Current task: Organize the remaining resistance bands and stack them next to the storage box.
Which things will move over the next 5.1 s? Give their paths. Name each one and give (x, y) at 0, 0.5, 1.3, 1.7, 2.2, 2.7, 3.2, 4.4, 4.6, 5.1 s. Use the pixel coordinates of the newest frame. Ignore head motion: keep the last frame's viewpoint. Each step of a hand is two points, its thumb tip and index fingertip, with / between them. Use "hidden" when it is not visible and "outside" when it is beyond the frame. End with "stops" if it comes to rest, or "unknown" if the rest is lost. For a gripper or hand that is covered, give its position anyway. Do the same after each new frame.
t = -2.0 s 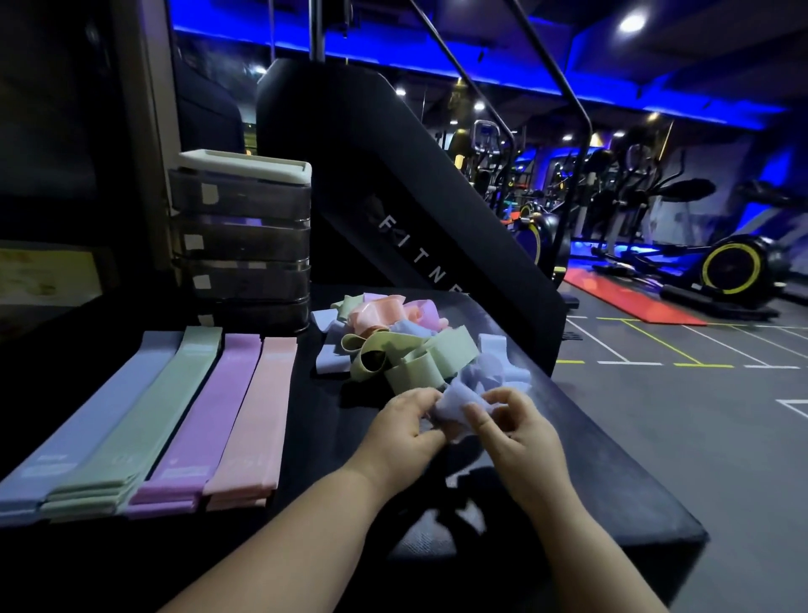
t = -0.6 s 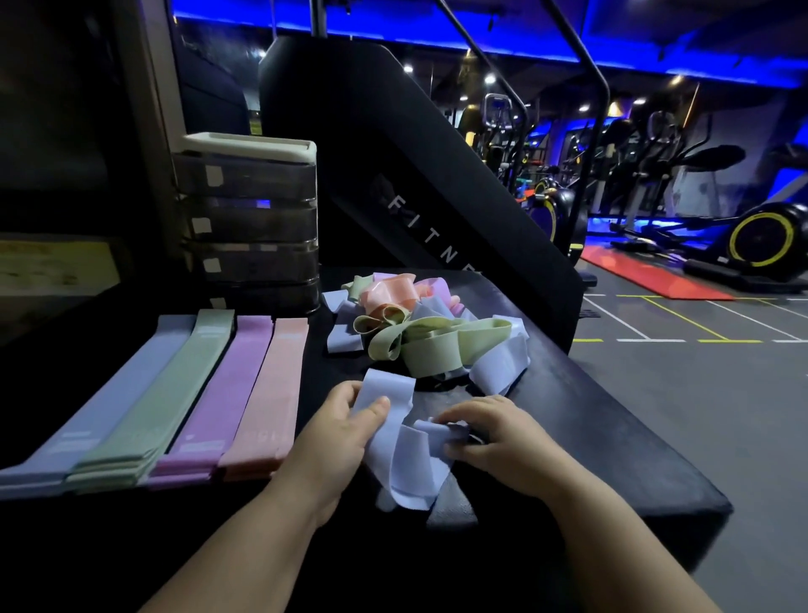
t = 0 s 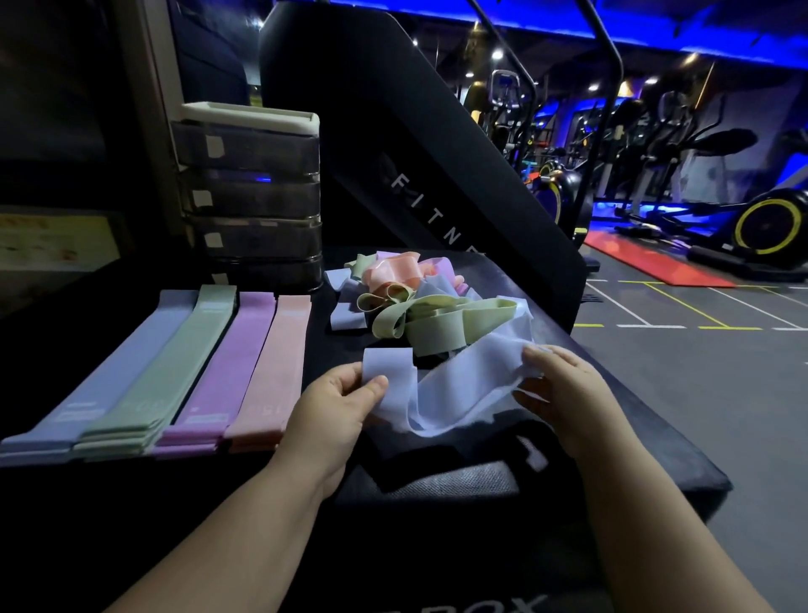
light blue resistance band: (444, 394) (437, 410) (448, 408) (451, 411) (441, 405) (441, 396) (446, 403) (440, 423) (444, 405) (474, 383)
left hand: (382, 381)/(392, 370) (384, 391)/(388, 369) (428, 374)/(417, 356) (384, 359)/(379, 367) (364, 349)/(359, 360) (359, 346)/(352, 354) (345, 355)/(365, 352) (410, 395)/(421, 373) (379, 398)/(411, 365) (368, 359)/(385, 350)
right hand: (519, 350)/(515, 356) (451, 387)/(452, 373) (440, 358)/(442, 380) (524, 394)/(519, 371) (529, 424)/(561, 434) (540, 375)/(529, 363) (524, 368)/(544, 372) (468, 402)/(447, 373) (492, 375)/(485, 367) (566, 340)/(564, 338)

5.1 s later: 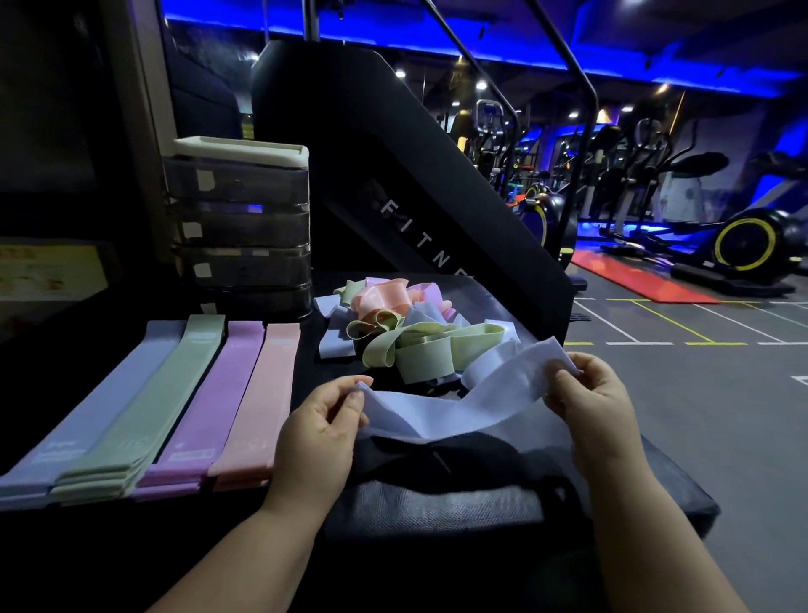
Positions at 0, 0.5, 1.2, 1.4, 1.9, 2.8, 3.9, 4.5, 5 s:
light blue resistance band: (461, 411) (469, 396) (391, 373) (333, 363) (173, 357) hidden hidden hidden (126, 377)
left hand: (355, 390)/(371, 380) (347, 386)/(356, 392) (252, 372)/(258, 380) (182, 383)/(184, 390) (21, 419)/(8, 413) unknown
right hand: (550, 365)/(548, 363) (583, 371)/(583, 375) (512, 358)/(507, 353) (459, 337)/(455, 318) (302, 281)/(280, 270) unknown

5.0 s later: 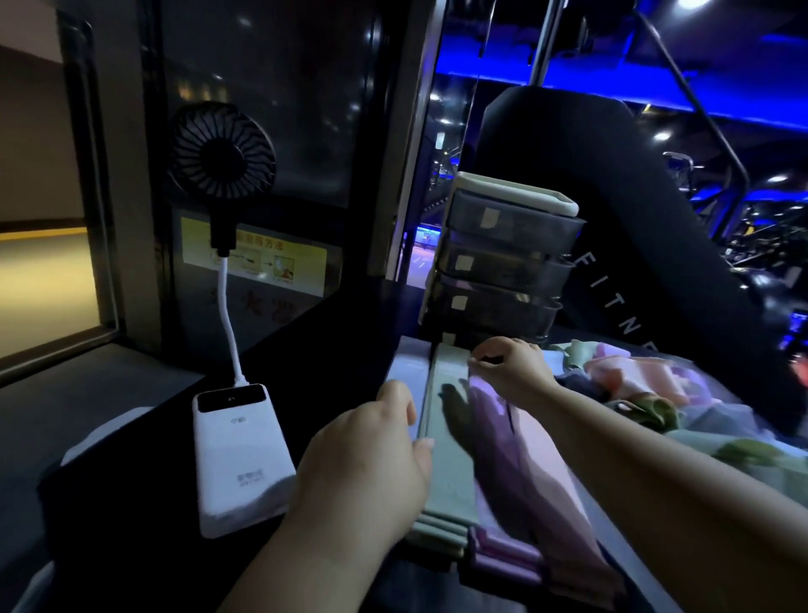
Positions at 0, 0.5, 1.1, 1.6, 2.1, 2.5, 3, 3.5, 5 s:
green resistance band: (751, 458) (751, 458) (751, 458) (751, 458) (751, 458) (751, 458) (751, 458) (751, 458) outside

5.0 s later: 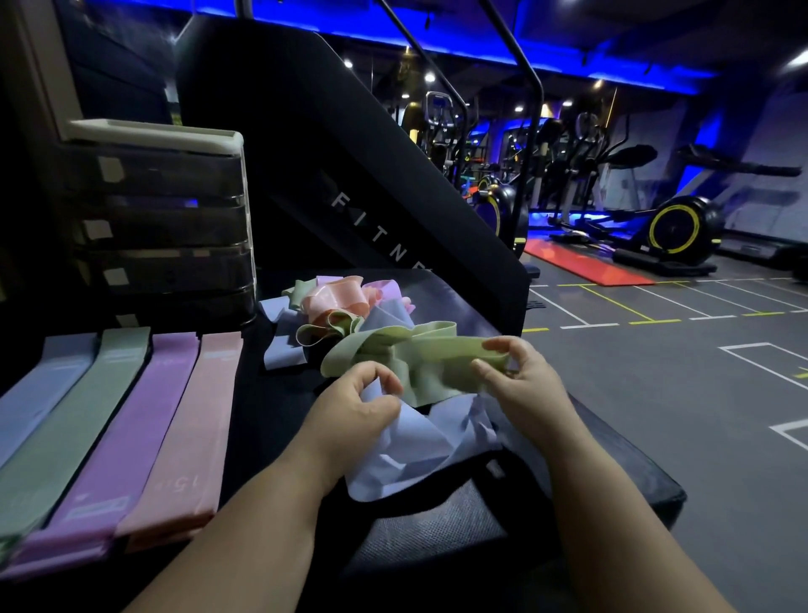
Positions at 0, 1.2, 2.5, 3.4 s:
light blue resistance band: (417, 445) (438, 417) (435, 434) (446, 418)
left hand: (393, 408)/(403, 394) (385, 368)/(380, 365) (383, 407)/(388, 399) (333, 388)/(361, 363)
right hand: (472, 367)/(479, 354) (518, 357)/(511, 376) (495, 476)/(493, 449) (535, 370)/(531, 367)

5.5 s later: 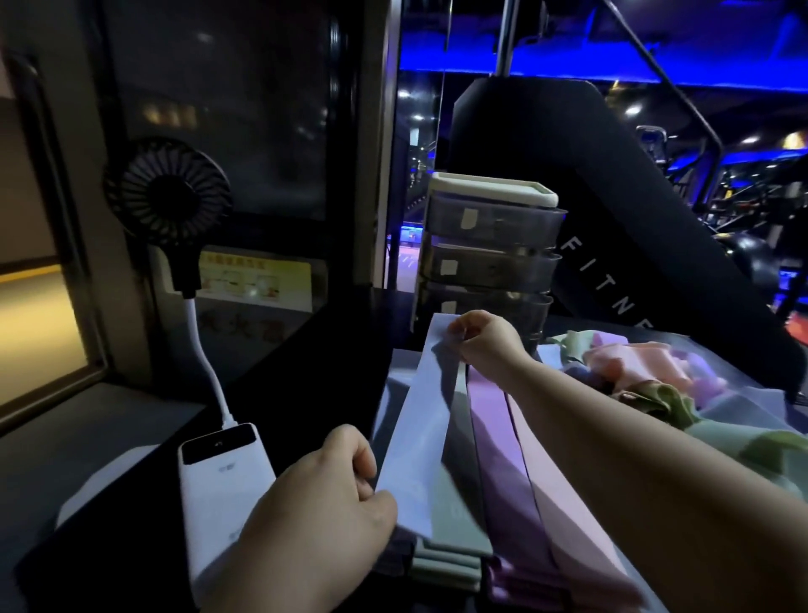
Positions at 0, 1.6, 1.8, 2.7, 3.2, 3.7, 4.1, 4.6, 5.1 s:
light blue resistance band: (420, 423) hidden hidden (382, 432) stops
green resistance band: (764, 452) (764, 452) (764, 452) (764, 452) (764, 452) (762, 483) (753, 490) (756, 512) (759, 522)
green resistance band: (713, 436) (713, 436) (713, 436) (713, 436) (713, 436) (728, 440) (726, 441) (766, 449) (751, 452)

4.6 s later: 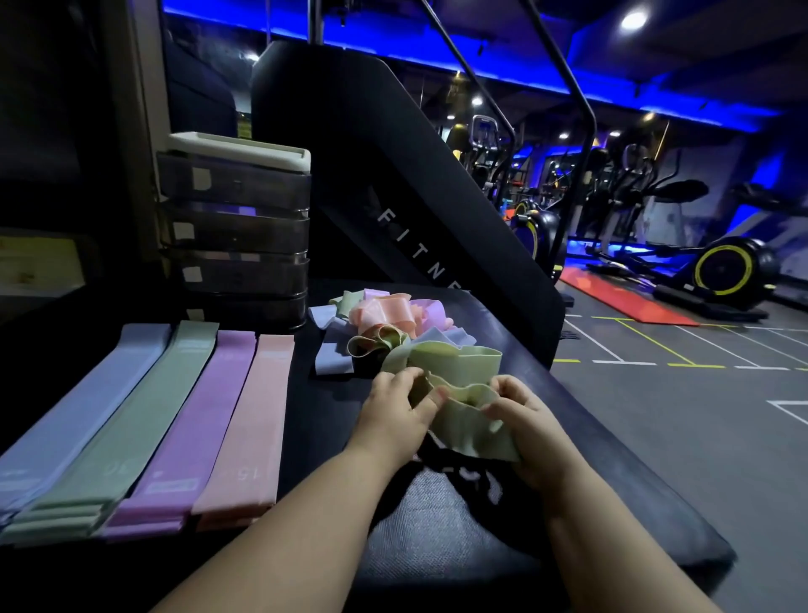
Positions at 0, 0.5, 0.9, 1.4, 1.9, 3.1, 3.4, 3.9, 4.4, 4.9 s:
green resistance band: (467, 417) (469, 424) (458, 411) (463, 406) (472, 397) (484, 402) (480, 401) (472, 382) (427, 378) (332, 337)
green resistance band: (436, 364) (420, 368) (453, 443) (452, 448) (445, 447) (403, 387) stops
left hand: (442, 390)/(424, 369) (435, 406)/(437, 407) (423, 385)/(426, 386) (443, 385)/(448, 380) (444, 388)/(449, 374) (462, 427)/(475, 391) (435, 438)/(475, 413) (446, 393)/(451, 379) (326, 329)/(328, 323) (136, 329)/(140, 320)
right hand: (476, 411)/(481, 398) (456, 409)/(462, 390) (461, 409)/(468, 366) (456, 407)/(457, 373) (467, 387)/(508, 381) (503, 374)/(503, 380) (497, 375)/(501, 375) (482, 354)/(485, 351) (500, 334)/(501, 332) (429, 315)/(422, 315)

